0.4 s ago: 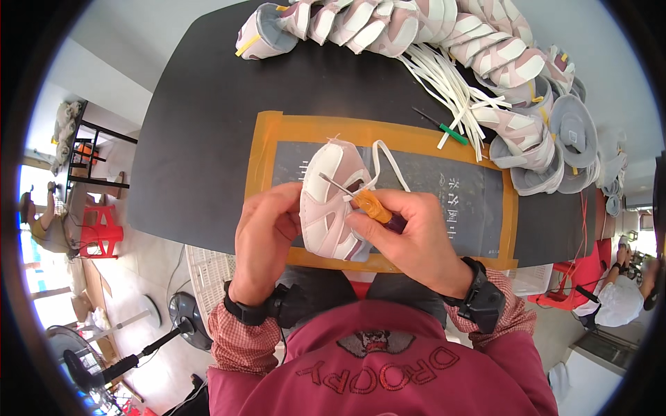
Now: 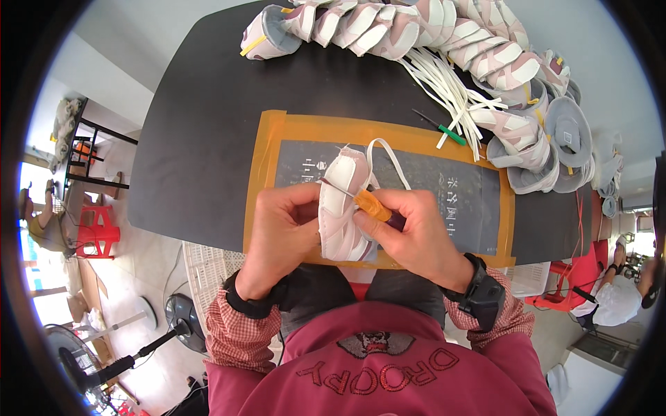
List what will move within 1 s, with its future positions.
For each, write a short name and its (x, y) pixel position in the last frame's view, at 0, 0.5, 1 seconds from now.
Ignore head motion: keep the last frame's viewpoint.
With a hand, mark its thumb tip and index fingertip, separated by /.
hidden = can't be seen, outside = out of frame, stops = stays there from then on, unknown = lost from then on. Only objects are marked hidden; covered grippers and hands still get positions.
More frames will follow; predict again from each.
pink and white shoe upper: (343, 206) (355, 209) (359, 204)
orange-handled lacing awl: (369, 204) (393, 200) (399, 192)
white flat shoelace: (377, 142) (315, 199) (322, 194)
left hand: (346, 215)/(345, 197) (279, 197)/(278, 190) (291, 231)/(289, 218)
right hand: (359, 219)/(358, 211) (375, 219)/(373, 216) (376, 208)/(372, 206)

